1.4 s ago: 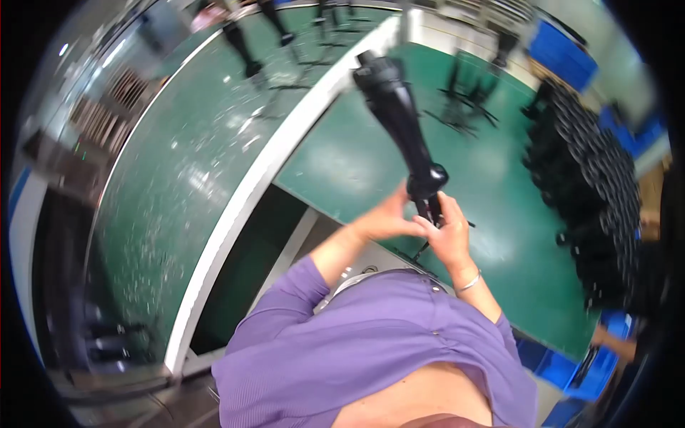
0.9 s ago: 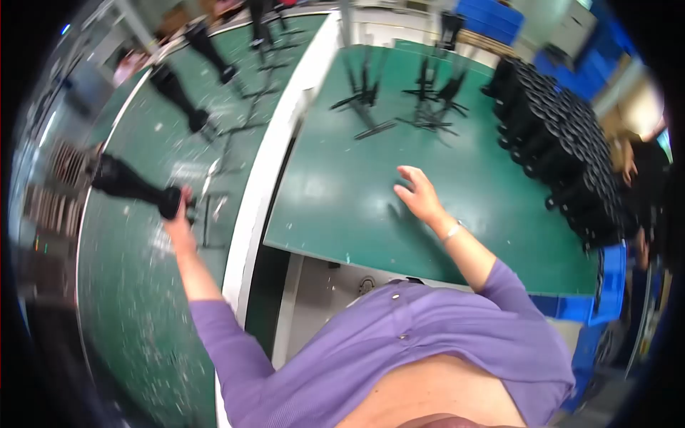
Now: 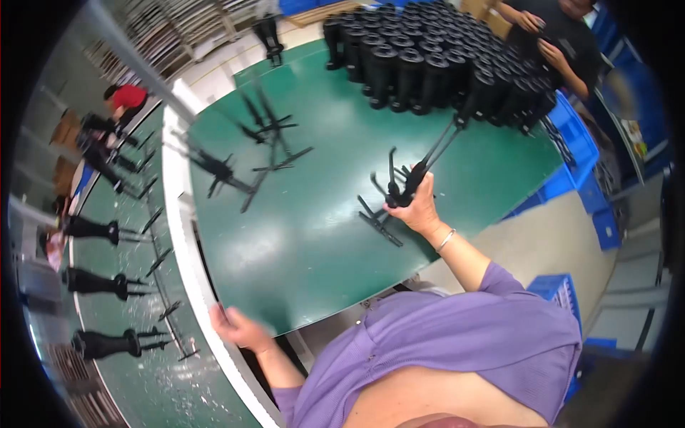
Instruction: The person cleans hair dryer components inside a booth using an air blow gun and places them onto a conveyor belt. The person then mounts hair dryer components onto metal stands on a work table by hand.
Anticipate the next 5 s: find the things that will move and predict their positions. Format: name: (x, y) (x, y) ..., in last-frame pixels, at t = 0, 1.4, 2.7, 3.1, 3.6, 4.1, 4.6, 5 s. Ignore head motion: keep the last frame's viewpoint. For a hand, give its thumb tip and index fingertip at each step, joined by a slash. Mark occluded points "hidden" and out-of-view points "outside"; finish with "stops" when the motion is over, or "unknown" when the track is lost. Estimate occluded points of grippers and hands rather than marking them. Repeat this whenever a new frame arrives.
black hair dryer housing: hidden (493, 88) outside (141, 421) (109, 369) (125, 395) (122, 391) (133, 398)
black metal pronged stand: (398, 201) (508, 177) (208, 389) (194, 390) (166, 346) (177, 365) (180, 363) (177, 371)
black metal pronged stand: hidden (315, 158) (315, 158) (315, 158) (320, 154) (354, 180) (396, 182) (461, 164)
left hand: (230, 310)/(216, 308) (476, 113)/(467, 100) (186, 399)/(184, 390) (176, 398)/(179, 395) (144, 350)/(149, 349) (155, 369)/(159, 366) (155, 367)/(157, 360) (280, 263)/(267, 254)
right hand: (386, 207)/(413, 166) (517, 185)/(520, 151) (302, 296)/(276, 285) (315, 217)/(304, 211) (301, 161)/(303, 138) (348, 189)/(344, 162) (384, 194)/(396, 157) (454, 168)/(473, 141)

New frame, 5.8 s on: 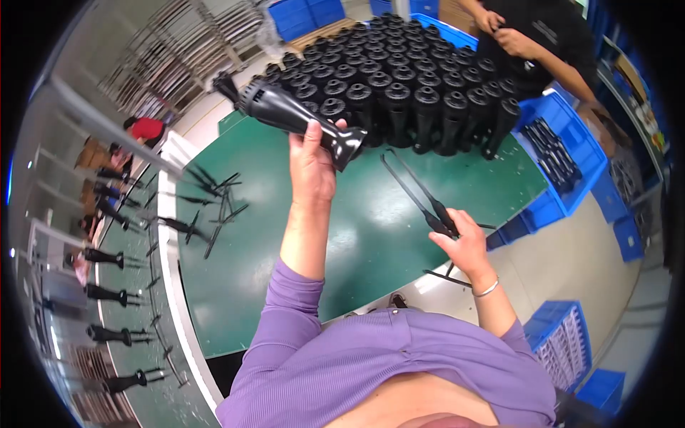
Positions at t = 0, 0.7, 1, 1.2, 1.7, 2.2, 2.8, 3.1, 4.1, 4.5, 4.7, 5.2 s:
black hair dryer housing: (294, 113) (166, 303) (164, 356) (147, 423) (147, 423) (134, 398) stops
black hair dryer housing: hidden hidden hidden hidden hidden hidden (362, 132) (362, 132) (178, 206) (175, 268) (180, 290) (159, 390)
black metal pronged stand: (447, 230) (274, 298) (240, 340) (188, 396) (188, 407) (174, 386) stops
black metal pronged stand: hidden hidden hidden hidden (186, 228) (200, 213) (280, 259) (362, 232) (298, 247) (232, 310) (224, 335) (181, 393)
left hand: (314, 122)/(313, 119) (210, 300)/(199, 295) (209, 351)/(200, 340) (168, 400)/(171, 395) (168, 409)/(167, 407) (154, 387)/(154, 386) (175, 346)/(171, 346) (306, 211)/(296, 193) (201, 197)/(183, 198) (197, 284)/(186, 288) (195, 308)/(181, 312) (184, 376)/(180, 371)
right hand: (433, 236)/(445, 213) (259, 309)/(247, 288) (237, 344)/(218, 329) (209, 363)/(193, 357) (222, 276)/(214, 264) (205, 206)/(210, 183) (307, 251)/(314, 243) (363, 239)/(389, 205) (309, 248)/(312, 223) (256, 299)/(248, 276) (242, 317)/(232, 300) (201, 381)/(173, 369)

